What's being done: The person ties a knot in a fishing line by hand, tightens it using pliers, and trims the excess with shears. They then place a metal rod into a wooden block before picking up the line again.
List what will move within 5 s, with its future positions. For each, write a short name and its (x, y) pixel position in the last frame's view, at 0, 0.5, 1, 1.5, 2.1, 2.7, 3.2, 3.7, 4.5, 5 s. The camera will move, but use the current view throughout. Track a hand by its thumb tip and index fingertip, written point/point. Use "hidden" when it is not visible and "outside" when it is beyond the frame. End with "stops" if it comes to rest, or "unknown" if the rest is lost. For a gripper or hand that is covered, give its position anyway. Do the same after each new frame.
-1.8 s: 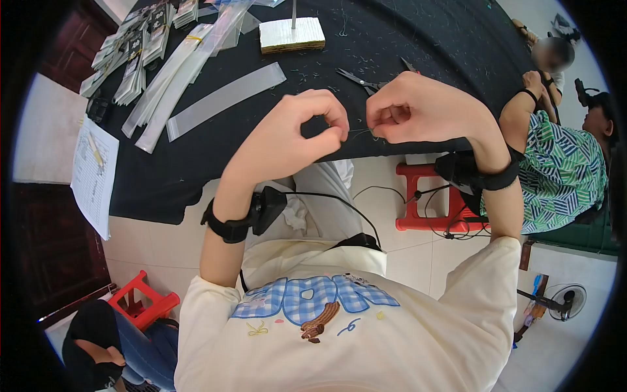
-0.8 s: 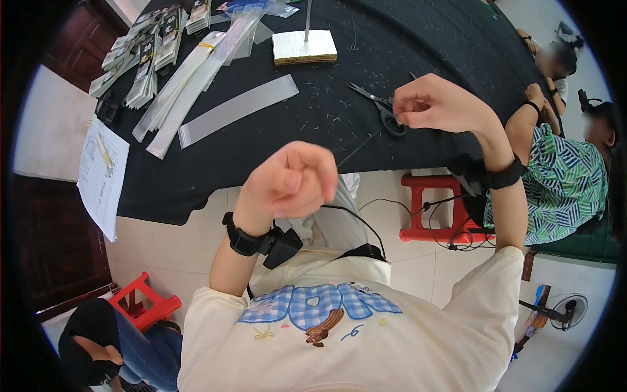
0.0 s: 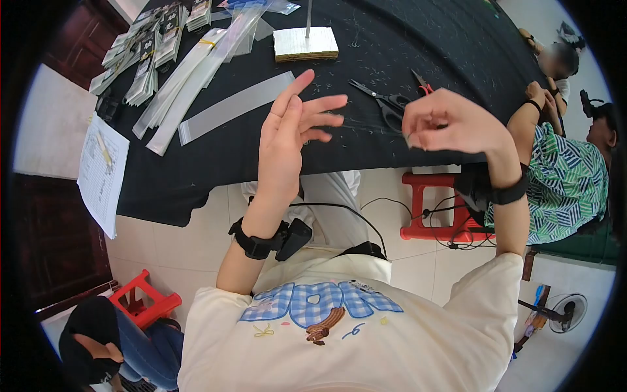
thin green fishing line with hook: (364, 134) (354, 154) (371, 159) (371, 159) (366, 152) (360, 149) (360, 145) (364, 150) stops
left hand: (294, 95)/(310, 73) (322, 112)/(347, 104) (354, 164)/(353, 159) (361, 166)/(360, 165) (361, 154)/(359, 154) (352, 144)/(355, 151) (354, 138)/(354, 139) (360, 151)/(359, 146) (362, 149)/(360, 147) (360, 145)/(357, 144)
right hand: (416, 142)/(414, 144) (394, 163)/(391, 156) (389, 165)/(385, 155) (391, 167)/(387, 154) (397, 169)/(389, 155) (385, 153)/(380, 146) (380, 149)/(376, 136) (388, 160)/(381, 149) (386, 155)/(382, 143) (384, 154)/(381, 141)

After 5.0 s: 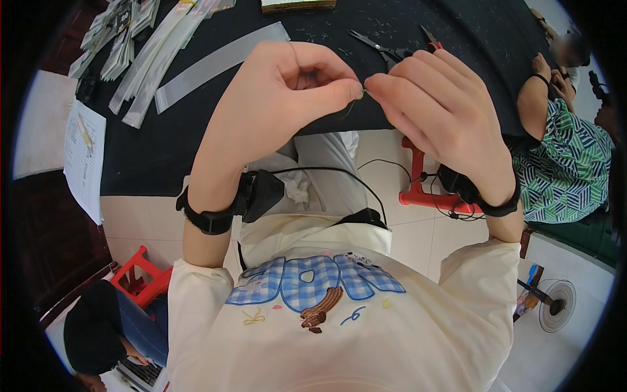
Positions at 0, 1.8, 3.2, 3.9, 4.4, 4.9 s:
thin green fishing line with hook: (362, 92) (336, 45) (334, 44) (339, 50) stops
left hand: (355, 90)/(352, 89) (330, 42)/(331, 49) (328, 41)/(328, 49) (335, 51)/(331, 56) (336, 56)/(332, 60) (335, 56)/(331, 59)
right hand: (386, 103)/(383, 85) (352, 57)/(352, 44) (348, 58)/(346, 47) (354, 55)/(353, 48) (353, 63)/(349, 51) (350, 67)/(353, 55)

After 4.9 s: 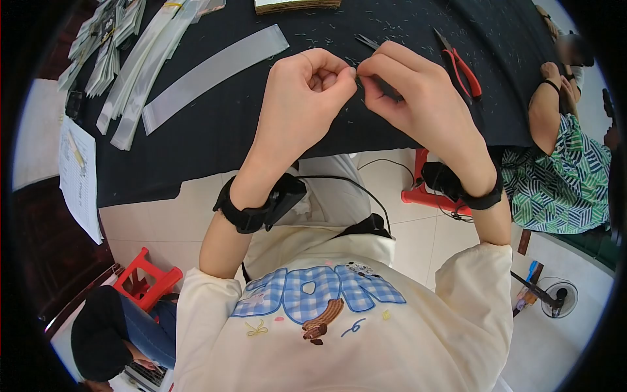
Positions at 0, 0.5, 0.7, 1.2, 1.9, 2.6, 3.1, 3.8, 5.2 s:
thin green fishing line with hook: (357, 75) (352, 74) (355, 76) (358, 77) (367, 82) (378, 85) (374, 89) stops
left hand: (351, 76)/(346, 78) (348, 69)/(346, 78) (349, 70)/(347, 78) (351, 70)/(352, 77) (358, 78)/(363, 81) (371, 90)/(369, 89) (368, 85)/(373, 93) (360, 90)/(369, 94) (368, 91)/(369, 96)
right hand: (369, 90)/(374, 77) (369, 89)/(373, 75) (369, 90)/(372, 79) (377, 85)/(378, 71) (385, 89)/(380, 81) (394, 93)/(389, 84) stops

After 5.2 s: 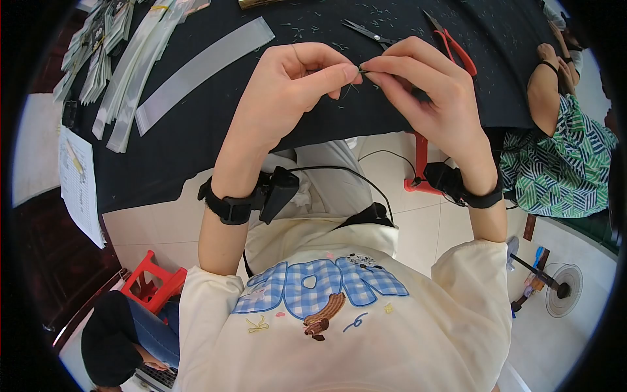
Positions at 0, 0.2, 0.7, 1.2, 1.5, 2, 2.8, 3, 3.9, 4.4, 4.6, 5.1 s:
thin green fishing line with hook: (360, 73) (359, 71) (359, 72) (357, 76) (359, 79) (364, 83) (363, 82) (362, 80) (361, 39) (348, 13) (331, 15) (336, 14)
red-handled pliers: (450, 44) (450, 44) (450, 44) (450, 44) (450, 44) (450, 44) (450, 44) (450, 44) (449, 41) (430, 57) (406, 62) (401, 79)
left hand: (354, 71)/(357, 77) (354, 70)/(356, 75) (351, 76)/(355, 78) (352, 77)/(357, 78) (355, 79)/(361, 81) (359, 81)/(361, 89) (357, 82)/(357, 89) (354, 82)/(351, 88) (347, 53)/(349, 50) (339, 26)/(341, 26) (326, 25)/(326, 27) (328, 27)/(329, 25)
right hand: (381, 77)/(373, 66) (379, 79)/(372, 65) (373, 80)/(372, 69) (374, 85)/(371, 69) (375, 89)/(373, 73) (378, 93)/(376, 79) (377, 91)/(376, 77) (376, 91)/(376, 76) (450, 54)/(459, 54) (459, 59)/(441, 68) (435, 63)/(418, 75) (428, 88)/(402, 92)

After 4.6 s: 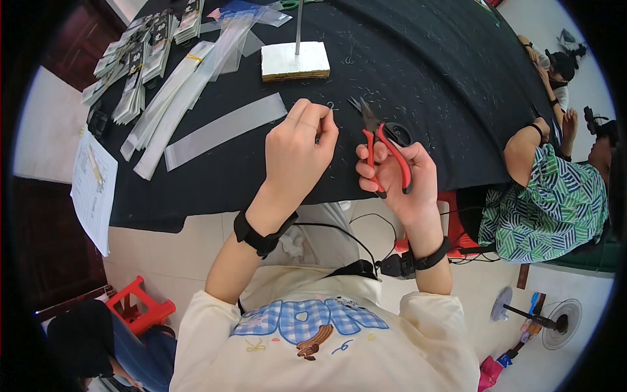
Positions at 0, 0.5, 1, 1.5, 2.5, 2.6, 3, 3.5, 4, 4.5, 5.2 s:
thin green fishing line with hook: (330, 108) (334, 107) (335, 110) (337, 112) (337, 114) (338, 115) (341, 118) (342, 118) (344, 119) (331, 117) (324, 130)
red-handled pliers: (381, 146) (375, 161) (370, 161) (366, 164) (359, 168) (359, 169) (364, 176) (369, 178) (372, 180) (400, 180) (423, 118)
left hand: (326, 115)/(326, 118) (327, 117)/(328, 117) (328, 119)/(329, 118) (331, 123)/(331, 123) (331, 125)/(332, 125) (331, 125)/(332, 125) (334, 129)/(334, 129) (334, 130)/(335, 129) (335, 129)/(338, 130) (327, 123)/(327, 123) (314, 128)/(319, 140)
right hand: (405, 144)/(389, 156) (396, 166)/(376, 170) (387, 170)/(367, 171) (388, 158)/(358, 178) (371, 164)/(358, 185) (370, 165)/(359, 188) (375, 171)/(367, 194) (378, 173)/(355, 191) (390, 189)/(369, 196) (413, 183)/(389, 183) (427, 125)/(433, 122)

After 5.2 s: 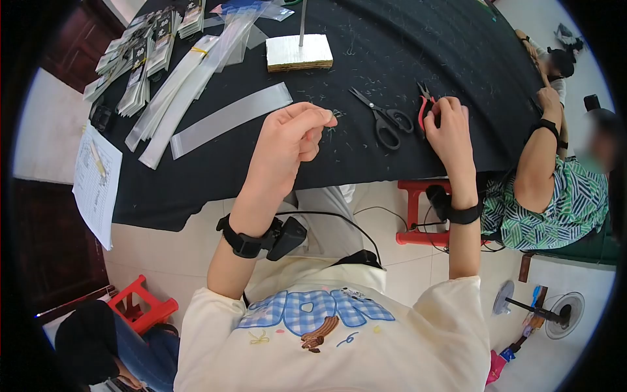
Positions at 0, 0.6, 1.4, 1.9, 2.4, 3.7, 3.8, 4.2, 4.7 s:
thin green fishing line with hook: (335, 115) (330, 114) (334, 124) (331, 126) stops
black scissors: (385, 118) (383, 116) (378, 151) (374, 152) (374, 154) (371, 160) stops
left hand: (326, 113)/(330, 124) (326, 114)/(331, 122) (325, 125)/(326, 129) stops
right hand: (432, 113)/(436, 111) (393, 133)/(406, 118) (391, 177)/(403, 146) (387, 176)/(398, 150) (388, 178)/(398, 154) (384, 184)/(394, 164) (385, 185)/(394, 165) (384, 185)/(395, 168) (380, 189)/(392, 175)

